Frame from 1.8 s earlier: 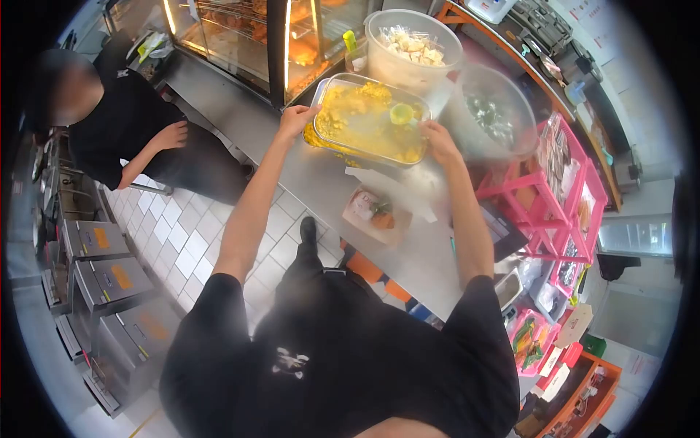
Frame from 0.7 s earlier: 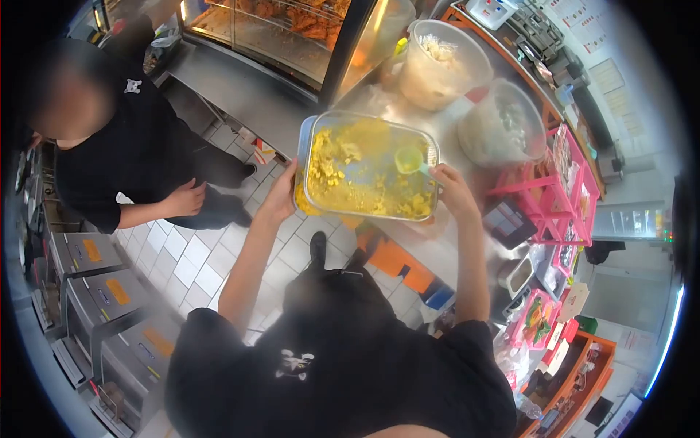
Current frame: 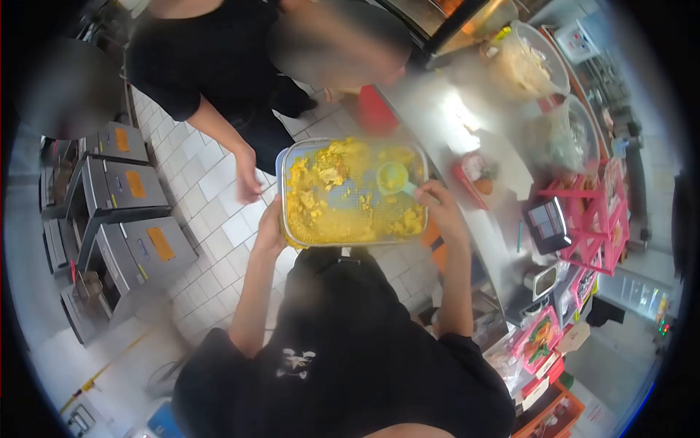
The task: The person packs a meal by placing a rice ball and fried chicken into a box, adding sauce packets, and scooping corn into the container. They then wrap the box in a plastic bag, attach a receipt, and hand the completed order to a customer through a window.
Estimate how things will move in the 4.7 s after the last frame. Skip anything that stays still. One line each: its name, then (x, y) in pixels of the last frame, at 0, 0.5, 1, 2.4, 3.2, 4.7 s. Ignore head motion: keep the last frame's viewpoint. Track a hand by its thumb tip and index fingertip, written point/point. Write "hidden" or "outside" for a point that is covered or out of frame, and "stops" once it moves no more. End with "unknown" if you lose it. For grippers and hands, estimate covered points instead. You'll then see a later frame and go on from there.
metal strainer tray of yellow food: (352, 193) (225, 215) (228, 127) (145, 60) (145, 60) hidden
light green plastic scoop: (395, 180) (293, 190) (247, 97) hidden hidden hidden
long white paper receipt: hidden hidden outside outside outside (500, 241)
left hand: (278, 194)/(296, 194) (199, 216)/(217, 212) (238, 188)/(245, 187) (235, 48)/(240, 57) (253, 63)/(257, 70) (543, 211)/(548, 207)
right hand: (416, 193)/(418, 197) (313, 205)/(317, 211) (267, 111)/(268, 118) (296, 14)/(297, 19) outside (460, 264)/(444, 261)

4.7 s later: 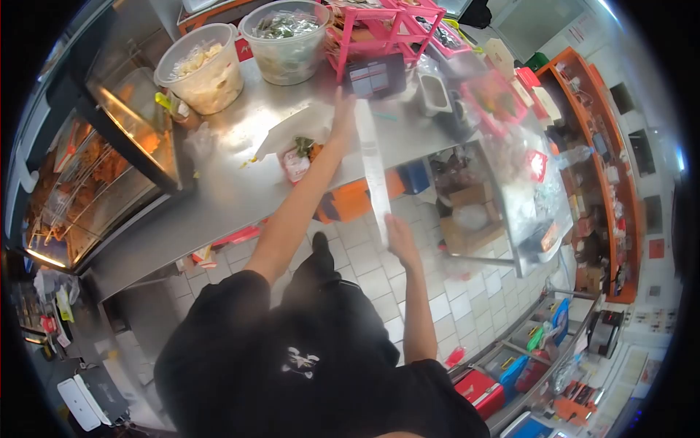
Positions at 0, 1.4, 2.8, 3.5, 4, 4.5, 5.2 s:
long white paper receipt: (372, 170) (358, 118) (361, 138) stops
left hand: (351, 103)/(348, 92) (378, 161)/(374, 155) (387, 234)/(380, 241) (391, 262)/(377, 249) (365, 235)/(353, 226) (367, 230)/(358, 224) (368, 228)/(357, 224)
right hand: (387, 215)/(381, 229) (385, 141)/(379, 140) (454, 252)/(453, 256) (456, 198)/(457, 197) (472, 173)/(482, 166) (435, 157)/(439, 151) (315, 147)/(313, 136)

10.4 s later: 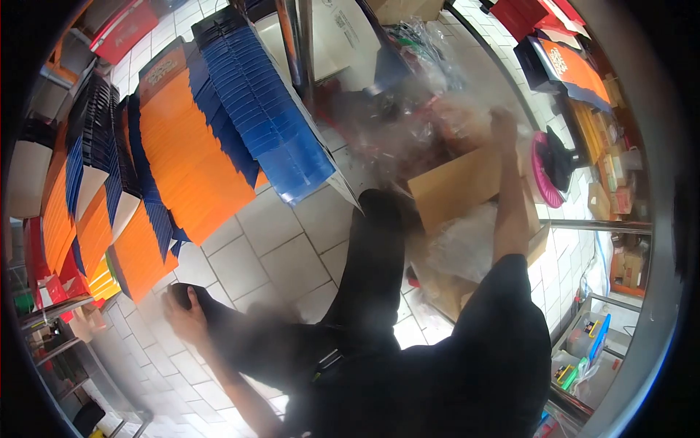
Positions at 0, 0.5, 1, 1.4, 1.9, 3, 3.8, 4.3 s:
clear plastic bag of sauce packets: (459, 123) (494, 107) (508, 89) (458, 116) (402, 159) (417, 163) (412, 159) (407, 151)
left hand: (188, 289)/(168, 287) (190, 295)/(169, 291) (191, 292)/(170, 288) (183, 308)/(163, 305) (330, 288)/(331, 281) (401, 193)/(404, 168) (396, 184)/(392, 172) (390, 179)/(394, 162)
right hand: (492, 114)/(493, 113) (521, 110)/(519, 108) (546, 81)/(541, 76) (503, 111)/(498, 98) (432, 173)/(433, 152) (437, 155)/(434, 149) (435, 140)/(432, 130) (424, 162)/(420, 152)

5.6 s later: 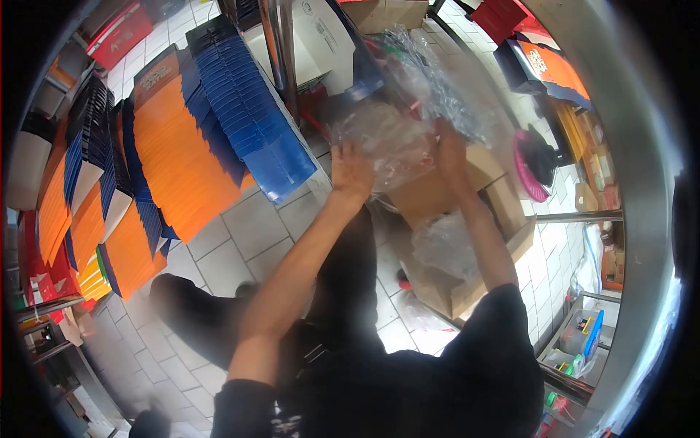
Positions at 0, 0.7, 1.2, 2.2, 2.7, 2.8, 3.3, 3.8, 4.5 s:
clear plastic bag of sauce packets: (388, 145) (393, 148) (385, 148) (409, 124) (390, 151) (388, 153) (350, 117) hidden hidden
left hand: (369, 173)/(366, 156) (405, 201)/(406, 184) (391, 171)/(398, 148) (429, 93)/(431, 73) (383, 148)/(382, 128) (388, 149)/(384, 130) (414, 141)/(402, 94) unknown
right hand: (432, 135)/(434, 126) (424, 174)/(421, 159) (404, 175)/(399, 159) (442, 138)/(439, 124) (415, 144)/(407, 149) (414, 147)/(410, 149) (454, 137)/(456, 135) unknown

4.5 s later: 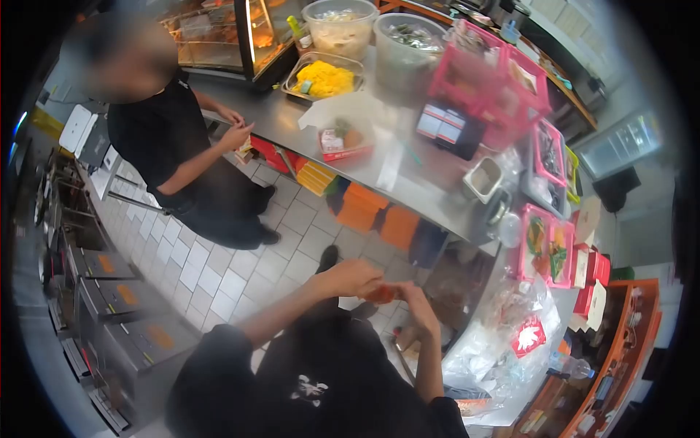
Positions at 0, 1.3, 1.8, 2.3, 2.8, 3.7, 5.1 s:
orange sauce packet: (380, 293) (360, 142) (355, 130) (351, 118) (353, 124) (349, 130) hidden
red and white paper meal box: (343, 138) (343, 138) (340, 128) (336, 116) (336, 124) (330, 136) (330, 136)
left hand: (380, 283)/(373, 282) (352, 129)/(354, 130) (324, 145)/(327, 133) (363, 148)/(366, 145) (301, 97)/(298, 87) (268, 96)/(271, 101) (286, 90)/(284, 89)
right hand: (395, 286)/(391, 287) (392, 156)/(402, 151) (366, 132)/(370, 121) (417, 158)/(421, 153) (354, 122)/(360, 108) (337, 82)/(342, 85) (317, 87)/(320, 92)

